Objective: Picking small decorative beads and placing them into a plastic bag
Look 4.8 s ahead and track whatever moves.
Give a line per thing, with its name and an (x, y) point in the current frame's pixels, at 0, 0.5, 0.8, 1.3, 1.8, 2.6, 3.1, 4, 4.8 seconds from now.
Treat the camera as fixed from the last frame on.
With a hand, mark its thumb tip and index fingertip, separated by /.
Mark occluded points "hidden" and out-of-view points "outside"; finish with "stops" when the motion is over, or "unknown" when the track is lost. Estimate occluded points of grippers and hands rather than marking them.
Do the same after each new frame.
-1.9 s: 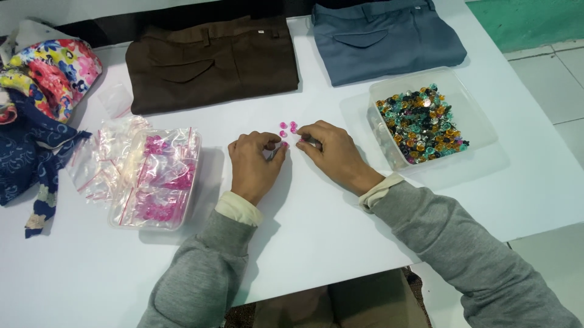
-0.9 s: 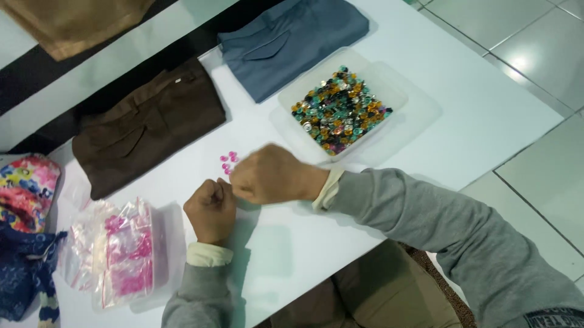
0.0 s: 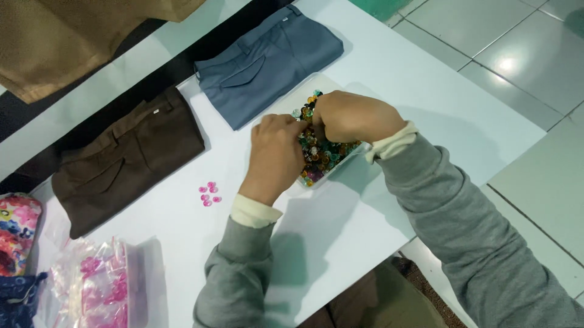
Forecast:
left hand: (293, 141)/(304, 128) (300, 159)/(299, 159) (311, 151)/(318, 144) (272, 138)/(284, 132) (286, 151)/(288, 148) (283, 160)/(297, 157) (287, 152)/(289, 152) (287, 121)/(295, 114) (291, 132)/(292, 123)
right hand: (332, 126)/(327, 138) (333, 135)/(330, 142) (331, 104)/(320, 110) (322, 132)/(321, 130) (304, 161)/(309, 161) (322, 119)/(313, 123) (313, 123)/(314, 126) (296, 110)/(284, 85) (313, 103)/(309, 102)

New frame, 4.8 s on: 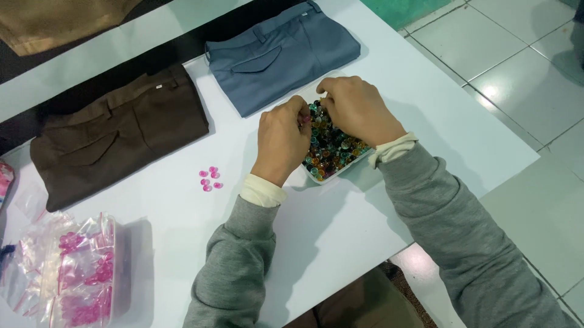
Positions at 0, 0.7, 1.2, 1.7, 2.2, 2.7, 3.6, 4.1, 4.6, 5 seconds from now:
pink bead: (306, 119) (309, 120) (307, 116) (272, 126) (205, 200) (216, 194) (222, 185) stops
pink bead: hidden hidden hidden hidden (236, 196) (229, 191) (227, 189) (235, 178) stops
left hand: (304, 125)/(306, 116) (307, 126)/(308, 118) (306, 121)/(306, 113) (261, 137)/(260, 129) (195, 210)/(192, 204) (205, 206)/(199, 203) (192, 203)/(192, 201) (200, 209)/(199, 214) (229, 240)/(227, 228) outside
right hand: (329, 99)/(325, 97) (321, 98)/(320, 112) (314, 113)/(309, 112) (291, 99)/(291, 105) (223, 209)/(212, 205) (212, 204)/(208, 200) (213, 202)/(211, 195) (234, 202)/(250, 210) (220, 244)/(238, 252) outside/(132, 317)

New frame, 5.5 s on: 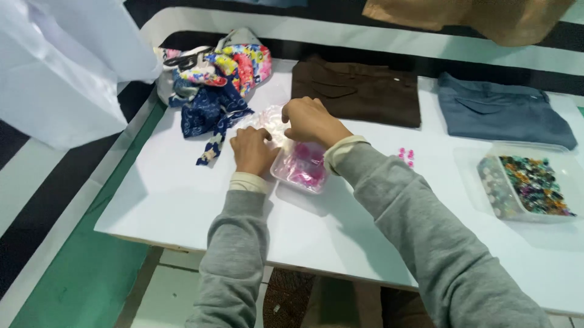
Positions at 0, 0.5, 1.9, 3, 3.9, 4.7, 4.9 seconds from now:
small clear zip bag: hidden (263, 125) (432, 112) (439, 120) (436, 122) (429, 133) (428, 119)
left hand: (279, 149)/(269, 140) (251, 122)/(247, 118) (412, 122)/(412, 124) (428, 137)/(428, 133) (421, 132)/(420, 134) (427, 135)/(424, 138) (431, 140)/(427, 143)
right hand: (290, 131)/(285, 122) (271, 119)/(271, 119) (445, 119)/(452, 118) (445, 131)/(439, 127) (439, 139)/(437, 132) (436, 135)/(432, 135) (430, 138)/(429, 133)

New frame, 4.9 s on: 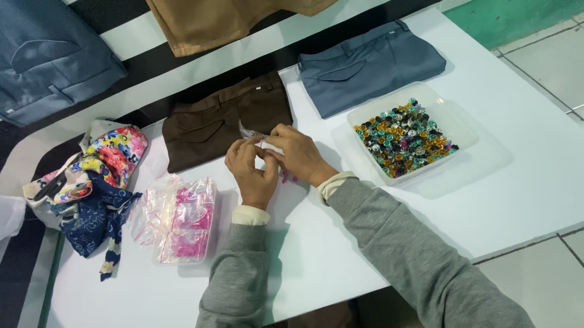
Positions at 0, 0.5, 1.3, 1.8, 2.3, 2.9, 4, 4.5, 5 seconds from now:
small clear zip bag: (254, 137) (268, 157) (267, 156) (266, 154) (269, 155) (271, 158) (260, 155) (265, 155) (259, 149)
left hand: (268, 154)/(264, 161) (279, 162)/(267, 133) (281, 162)/(266, 134) (275, 156)/(266, 139) (280, 156)/(269, 143) (286, 163)/(273, 144) (273, 155)/(256, 141) (284, 155)/(264, 141) (273, 147)/(254, 136)
right hand: (269, 151)/(267, 145) (269, 148)/(269, 148) (268, 151)/(270, 152) (270, 147)/(271, 148) (278, 148)/(273, 141) (275, 149)/(274, 147) (285, 159)/(279, 156) (269, 140)/(267, 131) (294, 153)/(282, 150)

